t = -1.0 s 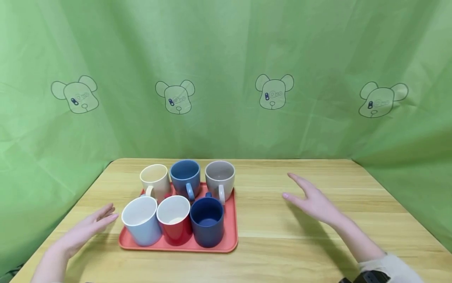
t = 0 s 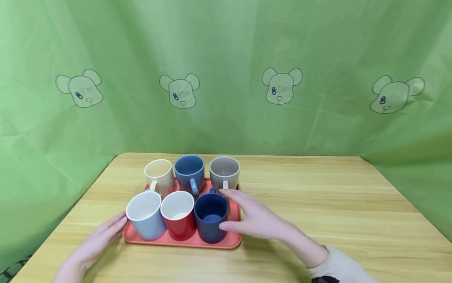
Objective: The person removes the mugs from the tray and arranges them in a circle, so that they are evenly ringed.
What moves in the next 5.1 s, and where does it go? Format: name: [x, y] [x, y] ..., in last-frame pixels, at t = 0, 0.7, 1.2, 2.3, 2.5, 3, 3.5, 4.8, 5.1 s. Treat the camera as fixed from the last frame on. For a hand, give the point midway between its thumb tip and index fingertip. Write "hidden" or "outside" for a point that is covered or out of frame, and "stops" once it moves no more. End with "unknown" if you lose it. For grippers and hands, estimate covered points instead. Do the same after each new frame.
navy blue mug: [211, 218] [210, 218] [209, 218] [275, 209] [292, 200] [310, 184] stops
right hand: [231, 206] [217, 207] [218, 208] [282, 202] [300, 192] [319, 175] [317, 173] [284, 164] [252, 174]

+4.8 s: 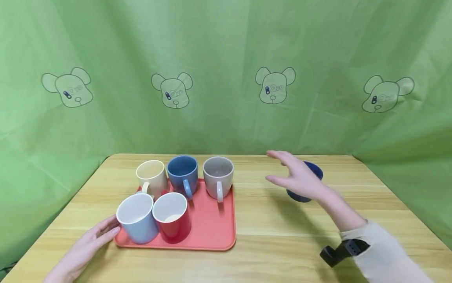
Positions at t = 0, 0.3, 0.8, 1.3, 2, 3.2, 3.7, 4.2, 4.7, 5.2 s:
red mug with white inside: [172, 217] [172, 217] [172, 217] [171, 218] [172, 219] [204, 224] [241, 227] [281, 222] [318, 218] [340, 212]
right hand: [277, 164] [245, 175] [198, 195] [175, 208] [175, 211] [209, 216] [246, 220] [287, 216] [325, 207] [348, 199]

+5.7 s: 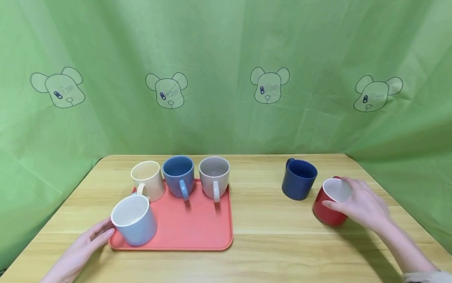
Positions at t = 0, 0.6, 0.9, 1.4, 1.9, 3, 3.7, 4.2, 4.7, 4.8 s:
red mug with white inside: [333, 201] [328, 196] [326, 193] [326, 190] [326, 190] [333, 193] stops
right hand: [340, 188] [335, 183] [336, 180] [335, 179] [337, 177] [298, 150] [197, 171] [153, 203] [141, 214] [140, 214]

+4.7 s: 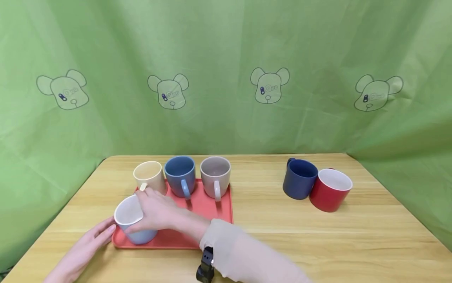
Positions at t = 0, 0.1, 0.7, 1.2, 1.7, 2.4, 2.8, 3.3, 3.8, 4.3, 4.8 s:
light blue mug with white inside: [135, 220] [135, 220] [134, 221] [136, 221] [171, 223] [249, 212] [266, 201] [275, 199] [279, 198] [281, 198] [283, 196]
right hand: [144, 213] [142, 212] [142, 213] [144, 212] [179, 215] [253, 200] [272, 190] [280, 188] [285, 187] [293, 185] [295, 184]

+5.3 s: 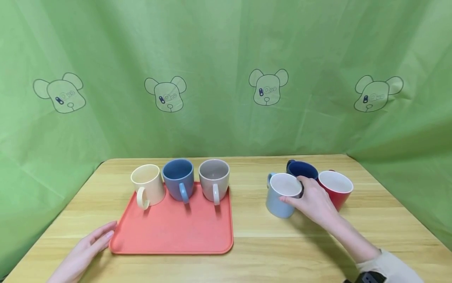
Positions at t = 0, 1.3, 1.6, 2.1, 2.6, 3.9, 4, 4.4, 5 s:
gray mug: [214, 180] [214, 180] [214, 180] [214, 180] [214, 180] [213, 181] [214, 181] [227, 188] [254, 202]
right hand: [298, 187] [280, 173] [253, 179] [232, 187] [220, 194] [233, 193] [236, 193] [251, 201] [281, 220]

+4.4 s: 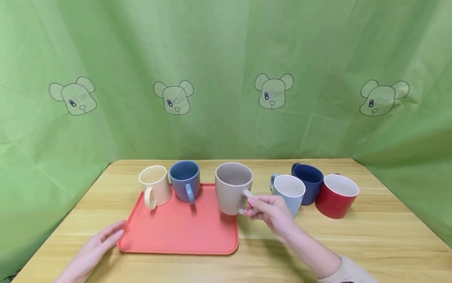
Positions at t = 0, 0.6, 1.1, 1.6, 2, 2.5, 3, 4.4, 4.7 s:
gray mug: [234, 189] [259, 203] [282, 213] [296, 224] [299, 227] [301, 225] [298, 222] stops
right hand: [257, 202] [287, 221] [309, 237] [317, 247] [319, 248] [320, 247] [317, 245] [292, 183] [257, 167]

